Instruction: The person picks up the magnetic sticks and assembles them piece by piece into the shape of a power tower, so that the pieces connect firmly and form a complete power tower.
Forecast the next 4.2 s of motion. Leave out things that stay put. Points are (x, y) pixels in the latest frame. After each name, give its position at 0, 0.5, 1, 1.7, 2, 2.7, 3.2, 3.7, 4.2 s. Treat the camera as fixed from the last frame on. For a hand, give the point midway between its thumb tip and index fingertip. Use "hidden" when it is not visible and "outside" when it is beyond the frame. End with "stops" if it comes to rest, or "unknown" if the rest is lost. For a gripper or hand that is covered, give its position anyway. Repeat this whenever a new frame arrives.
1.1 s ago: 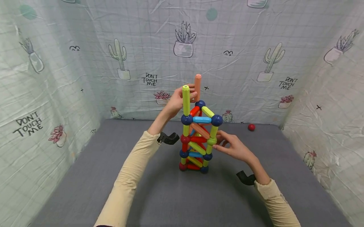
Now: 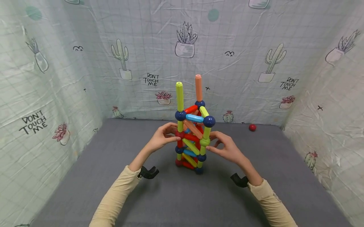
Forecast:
colorful magnetic stick tower: (192, 138) (180, 135) stops
long lime green magnetic stick: hidden (196, 133) (194, 133) (213, 103) (190, 103) (182, 103) stops
long peach magnetic stick: (198, 88) (191, 86) stops
long lime green magnetic stick: (180, 96) (165, 88) stops
left hand: (179, 133) (164, 123) (163, 123) (162, 119) (163, 118) (162, 117) (163, 119) (162, 118) (157, 103)
right hand: (206, 143) (199, 138) (196, 134) (208, 109) (188, 108) (230, 115) (251, 126) (250, 131) (252, 132)

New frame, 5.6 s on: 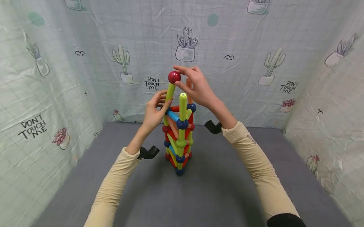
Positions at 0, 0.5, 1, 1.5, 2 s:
left hand: (169, 96) (177, 99) (179, 95) (178, 93) (182, 85)
right hand: (173, 76) (180, 77) (180, 79) (185, 79) (188, 85)

